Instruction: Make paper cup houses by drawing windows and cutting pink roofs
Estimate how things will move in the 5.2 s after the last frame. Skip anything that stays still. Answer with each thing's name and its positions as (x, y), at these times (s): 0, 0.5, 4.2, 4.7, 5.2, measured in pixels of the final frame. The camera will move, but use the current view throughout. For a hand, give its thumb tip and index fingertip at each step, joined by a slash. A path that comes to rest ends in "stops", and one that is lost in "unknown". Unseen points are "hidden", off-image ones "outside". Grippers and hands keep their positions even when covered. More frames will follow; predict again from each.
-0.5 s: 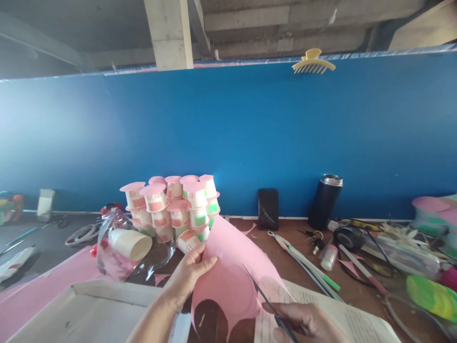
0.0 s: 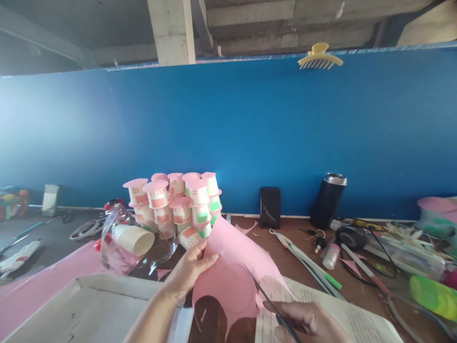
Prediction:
pink paper sheet: (236, 268) (237, 269) (260, 247) (248, 255) (244, 259)
black-handled scissors: hidden (273, 308) (285, 283) (279, 290) (271, 297)
left hand: (218, 254)/(222, 236) (221, 257)/(225, 237) (238, 275)/(237, 272) (245, 265)/(245, 271) (244, 263)/(248, 269)

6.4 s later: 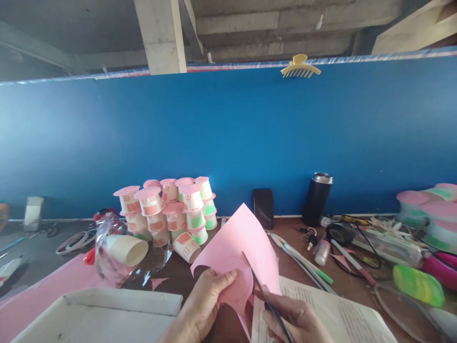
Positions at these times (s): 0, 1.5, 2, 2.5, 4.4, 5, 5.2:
pink paper sheet: (241, 257) (234, 262) (236, 266) (239, 266) (248, 258) (249, 261) (249, 263)
black-handled scissors: (266, 299) hidden (269, 314) (267, 312) hidden (268, 303) (268, 304)
left hand: (238, 268)/(239, 275) (224, 262)/(203, 274) (225, 265)/(205, 273) (229, 267)/(226, 266) (240, 271)/(242, 267) (236, 269)/(239, 265) (234, 268)/(237, 263)

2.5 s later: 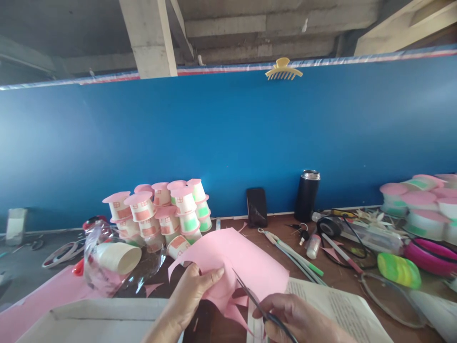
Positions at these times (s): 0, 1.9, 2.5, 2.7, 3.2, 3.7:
pink paper sheet: (232, 265) (241, 256) (242, 259) (241, 261) (241, 259) (244, 263)
black-handled scissors: (260, 308) hidden (260, 299) stops
left hand: (222, 266)/(220, 266) (232, 270)/(235, 266) (228, 268)/(232, 264) (226, 267)/(230, 263) (227, 267)/(230, 272) (229, 268)/(231, 275)

